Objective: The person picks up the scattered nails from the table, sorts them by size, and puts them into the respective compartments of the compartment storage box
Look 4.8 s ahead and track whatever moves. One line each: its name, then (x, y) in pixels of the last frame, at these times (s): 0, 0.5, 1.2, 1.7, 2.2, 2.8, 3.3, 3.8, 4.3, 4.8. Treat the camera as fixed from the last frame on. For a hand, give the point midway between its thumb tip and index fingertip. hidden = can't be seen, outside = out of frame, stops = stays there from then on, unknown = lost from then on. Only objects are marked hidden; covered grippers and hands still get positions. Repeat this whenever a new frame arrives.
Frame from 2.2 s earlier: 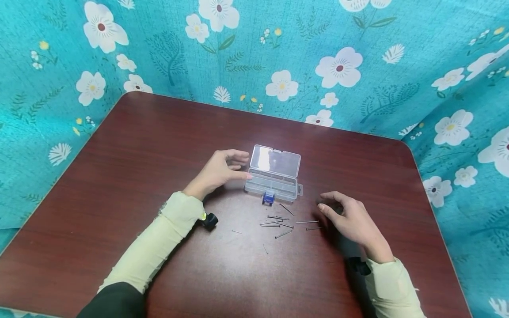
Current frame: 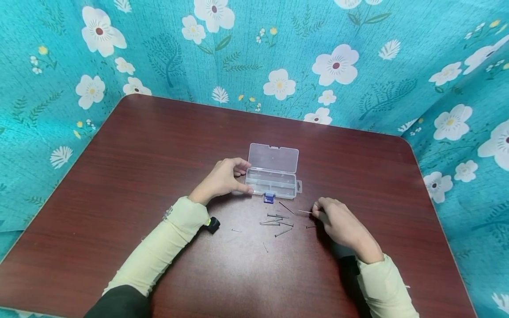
long silver nail: (306, 212) (298, 199) (284, 182) (277, 178) (270, 180) (269, 181) hidden hidden hidden hidden
right hand: (321, 214) (315, 201) (298, 182) (294, 179) (283, 177) (283, 177) (291, 188) (296, 200) (295, 211) (296, 213)

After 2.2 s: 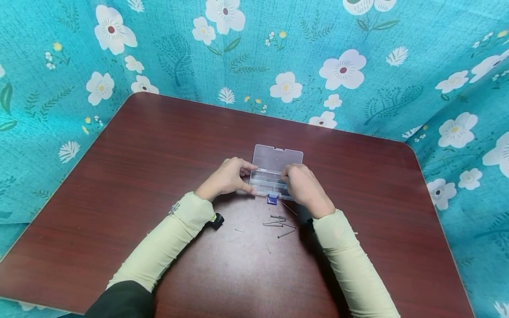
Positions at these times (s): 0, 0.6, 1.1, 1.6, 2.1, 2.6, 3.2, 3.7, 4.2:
dark metal nail: (289, 208) (289, 208) (289, 208) (289, 208) (288, 207) (289, 211) (288, 201) (286, 190) (283, 189)
right hand: (288, 179) (288, 178) (296, 190) (300, 201) (299, 213) (301, 215) (300, 206) (300, 191) (299, 189)

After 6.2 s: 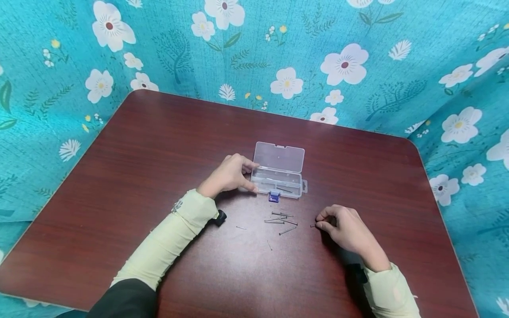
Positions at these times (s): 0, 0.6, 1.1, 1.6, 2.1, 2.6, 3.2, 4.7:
dark metal nail: (314, 226) (315, 226) (315, 220) (313, 217) (301, 205) (289, 186) (284, 185) hidden
right hand: (322, 225) (326, 228) (326, 224) (325, 221) (315, 206) (301, 186) (296, 187) (300, 224)

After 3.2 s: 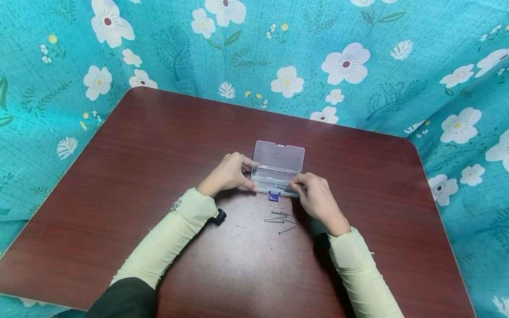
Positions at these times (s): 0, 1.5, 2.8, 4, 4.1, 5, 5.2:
dark metal nail: (290, 222) (288, 221) (289, 198) (285, 186) (285, 186) hidden hidden
right hand: (296, 187) (300, 223) (302, 201) (297, 189) (297, 189) (300, 199) (299, 210)

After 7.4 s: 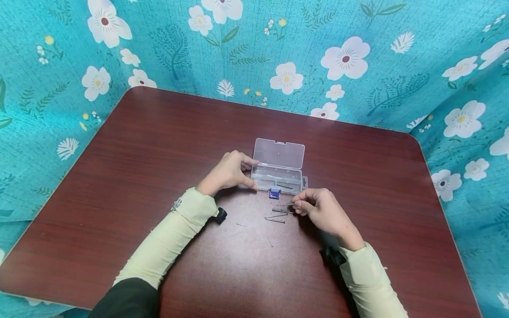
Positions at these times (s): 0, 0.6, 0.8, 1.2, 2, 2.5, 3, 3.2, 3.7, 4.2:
dark metal nail: (285, 206) (289, 185) (288, 184) (286, 184) (287, 185) hidden hidden hidden hidden hidden
right hand: (299, 204) (301, 187) (302, 185) (298, 183) (302, 187) (302, 198) (298, 212) (297, 216) (298, 216) (299, 208)

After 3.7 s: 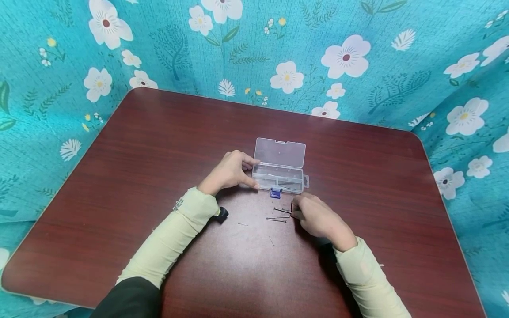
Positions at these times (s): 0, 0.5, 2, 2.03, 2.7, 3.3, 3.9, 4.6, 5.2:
dark metal nail: (282, 211) (284, 202) (292, 183) stops
right hand: (300, 215) (300, 207) (305, 184) (305, 184) (302, 182) (307, 182) (301, 198) (293, 217) (293, 219)

